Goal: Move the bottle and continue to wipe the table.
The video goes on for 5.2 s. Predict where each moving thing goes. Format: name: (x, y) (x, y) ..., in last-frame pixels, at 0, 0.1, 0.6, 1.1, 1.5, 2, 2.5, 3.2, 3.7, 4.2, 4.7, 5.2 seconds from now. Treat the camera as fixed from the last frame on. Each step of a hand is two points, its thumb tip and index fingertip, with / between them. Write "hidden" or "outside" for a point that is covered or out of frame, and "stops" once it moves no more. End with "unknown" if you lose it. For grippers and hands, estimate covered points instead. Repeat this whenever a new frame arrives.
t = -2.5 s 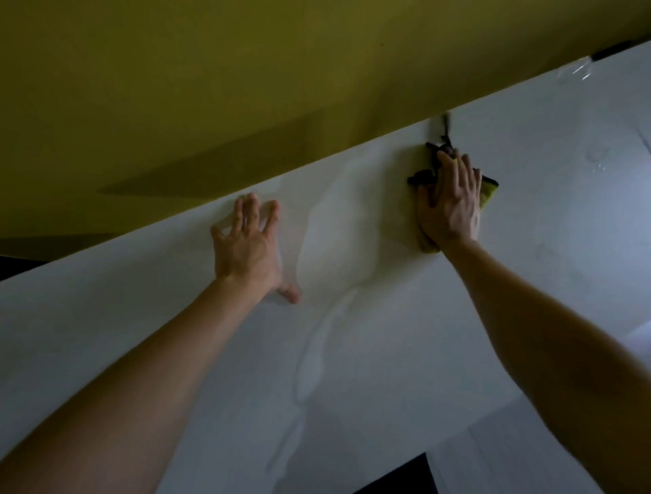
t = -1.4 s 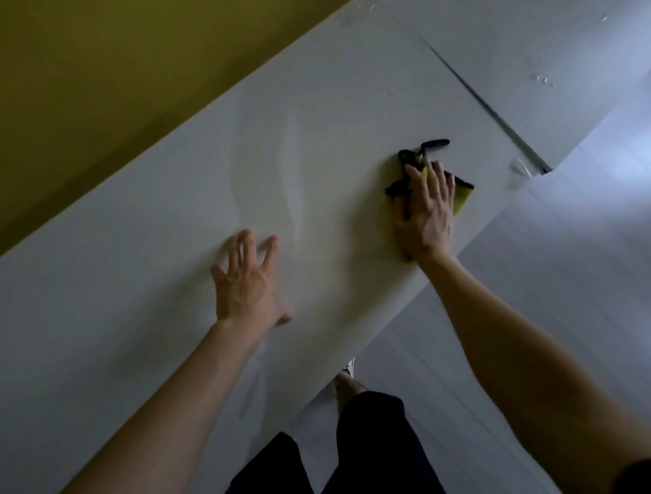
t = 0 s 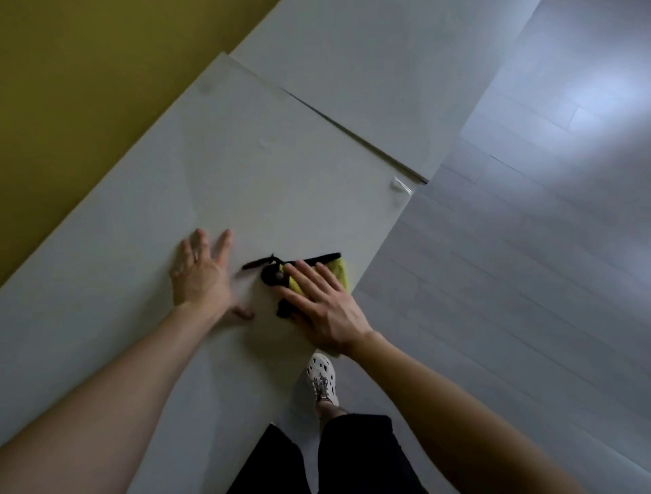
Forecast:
yellow-green cloth with black trim: (310, 285) (341, 238) (300, 261) (297, 218) (280, 110) (247, 77) (247, 83) (182, 121) (225, 93) (234, 123) (270, 197) (303, 189)
left hand: (264, 316)/(224, 224) (264, 315)/(223, 224) (266, 313)/(224, 221) (243, 264)/(205, 207) (228, 225)/(166, 159) (228, 221)/(165, 156) (225, 222)/(134, 179) (223, 218)/(134, 184) (224, 219)/(134, 188) (226, 219)/(137, 187) (227, 217)/(139, 187) (278, 243)/(217, 200)
right hand: (289, 306)/(280, 280) (319, 252)/(313, 225) (274, 279)/(270, 251) (269, 233)/(265, 205) (254, 117)/(251, 87) (222, 84)/(214, 55) (226, 89)/(216, 61) (163, 144)/(139, 113) (205, 110)/(191, 85) (214, 143)/(200, 118) (264, 223)/(242, 209) (303, 203)/(278, 192)

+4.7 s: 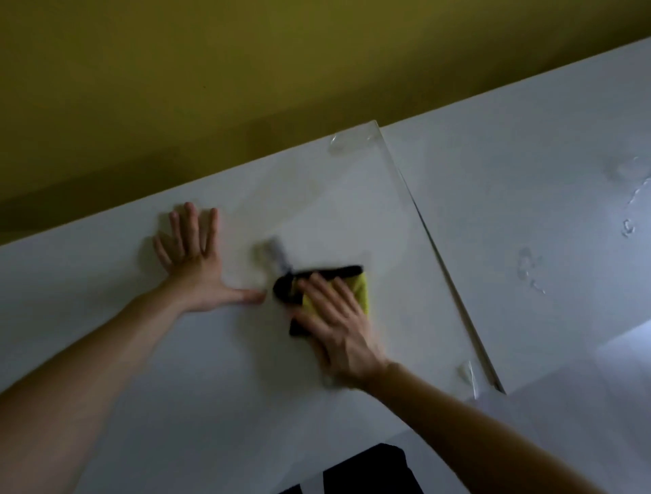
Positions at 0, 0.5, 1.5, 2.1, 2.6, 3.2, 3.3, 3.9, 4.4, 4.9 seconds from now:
yellow-green cloth with black trim: (328, 304) (365, 314) (415, 376) (405, 388) (379, 397) (401, 337) (409, 303) (399, 212) (387, 187) (388, 196)
left hand: (272, 300)/(213, 211) (304, 361)/(275, 270) (303, 363)/(281, 262) (333, 339)/(340, 284) (322, 337)/(328, 285) (309, 338)/(314, 285) (309, 334)/(312, 280) (333, 222)/(329, 176) (329, 222)/(323, 179) (328, 224)/(323, 179)
right hand: (305, 327)/(293, 298) (355, 328)/(339, 302) (383, 365)/(408, 337) (357, 375)/(398, 350) (338, 387)/(368, 363) (369, 328)/(414, 308) (376, 293)/(420, 276) (372, 201)/(404, 184) (358, 174)/(396, 158) (364, 181)/(397, 166)

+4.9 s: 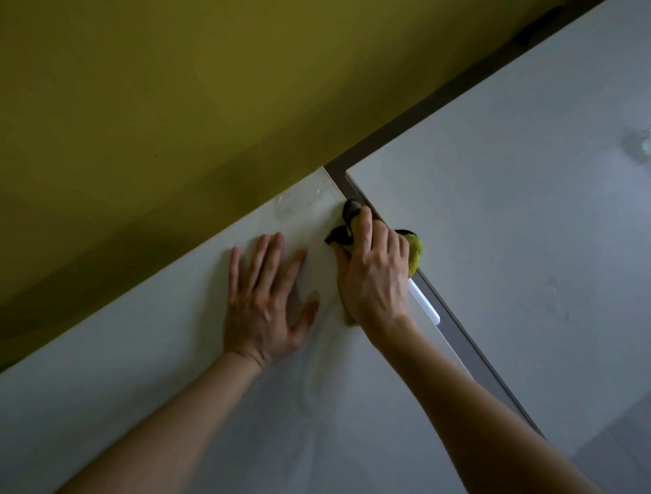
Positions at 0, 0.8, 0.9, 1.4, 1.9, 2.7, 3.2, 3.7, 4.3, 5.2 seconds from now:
yellow-green cloth with black trim: (374, 247) (380, 256) (399, 262) (517, 336) (538, 330) (339, 215) (326, 208) (349, 240) (370, 276) (415, 328)
white wheeled table with scuff marks: (544, 219) (544, 219) (544, 219) (636, 180) (629, 194) (545, 228) stops
left hand: (313, 293)/(296, 245) (313, 291)/(295, 242) (314, 291)/(297, 243) (434, 278)/(470, 242) (444, 255)/(483, 236) (309, 276)/(292, 235) (308, 277)/(287, 234) (309, 275)/(288, 233) (316, 282)/(303, 255) (353, 408)/(354, 366)
right hand: (343, 237)/(377, 209) (360, 258)/(374, 218) (385, 263)/(390, 217) (466, 331)/(511, 294) (488, 321)/(522, 288) (326, 221)/(351, 188) (314, 208)/(336, 178) (340, 242)/(359, 218) (364, 276)/(381, 240) (415, 333)/(427, 309)

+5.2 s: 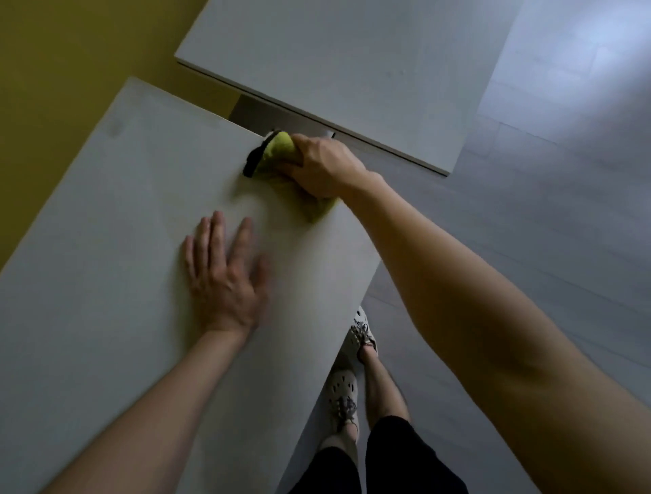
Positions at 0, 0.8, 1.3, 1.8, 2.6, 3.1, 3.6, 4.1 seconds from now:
yellow-green cloth with black trim: (282, 165) (353, 260) (346, 277) (354, 252) (293, 405) (271, 468) (270, 472) (299, 431)
left hand: (260, 249)/(242, 215) (267, 253)/(245, 218) (268, 332)/(268, 301) (270, 391)/(271, 342) (263, 387)/(271, 341) (263, 387)/(275, 344) (209, 488)/(225, 451) outside
right hand: (277, 163)/(286, 147) (351, 273)/(392, 242) (336, 293)/(385, 257) (345, 265)/(395, 236) (286, 413)/(329, 361) (264, 478)/(286, 427) (245, 484)/(296, 445) (276, 448)/(312, 416)

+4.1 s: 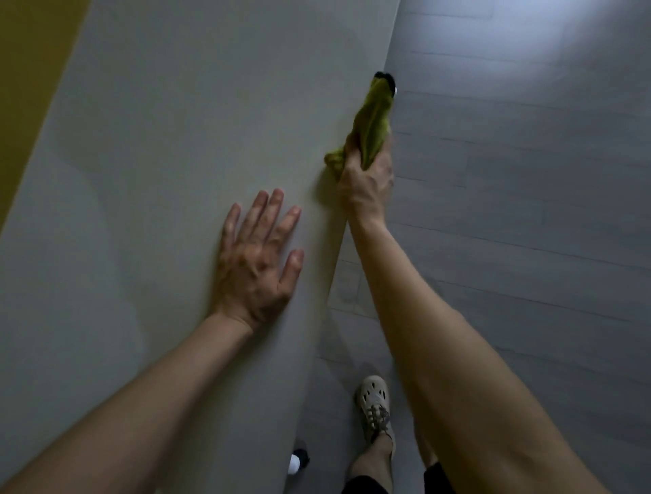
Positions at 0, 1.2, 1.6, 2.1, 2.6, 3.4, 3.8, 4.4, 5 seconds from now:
yellow-green cloth with black trim: (368, 127) (347, 178) (348, 146) (343, 155) (325, 219) (303, 323) (283, 389) outside outside
left hand: (298, 245)/(292, 202) (290, 245)/(291, 201) (291, 243)/(292, 201) (288, 242)/(292, 199) (281, 256)/(276, 230) (245, 423)/(242, 374) (224, 428)/(229, 393) outside outside
right hand: (350, 139)/(378, 121) (353, 182)/(371, 153) (329, 135)/(358, 115) (334, 160)/(351, 124) (320, 223)/(329, 183) (303, 334)/(312, 293) (281, 392)/(289, 352) outside/(260, 465) outside

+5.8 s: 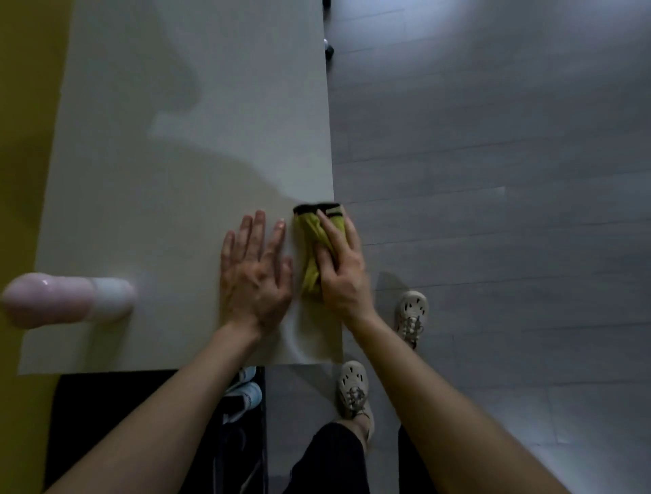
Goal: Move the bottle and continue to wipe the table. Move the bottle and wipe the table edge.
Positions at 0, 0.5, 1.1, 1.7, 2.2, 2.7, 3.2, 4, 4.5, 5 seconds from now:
yellow-green cloth with black trim: (317, 242) (317, 234) (320, 277) outside outside outside (37, 458) (143, 402) (116, 376) (53, 365)
pink and white bottle: (69, 300) (69, 300) (69, 300) (69, 300) (69, 300) (69, 300) (69, 300) (133, 110) (132, 98) (132, 98)
left hand: (286, 252)/(277, 216) (285, 250)/(277, 212) (286, 330)/(280, 293) outside/(347, 457) outside (0, 481)/outside (4, 470)/(6, 455) (136, 406)/(124, 411) (108, 367)/(89, 385) (52, 353)/(31, 383)
right hand: (316, 241)/(316, 207) (316, 237)/(316, 204) (318, 281)/(316, 248) outside/(445, 421) outside/(264, 491) (56, 470)/(66, 442) (111, 377)/(107, 357) (132, 159)/(161, 114) (86, 333)/(57, 317) (112, 321)/(75, 309)

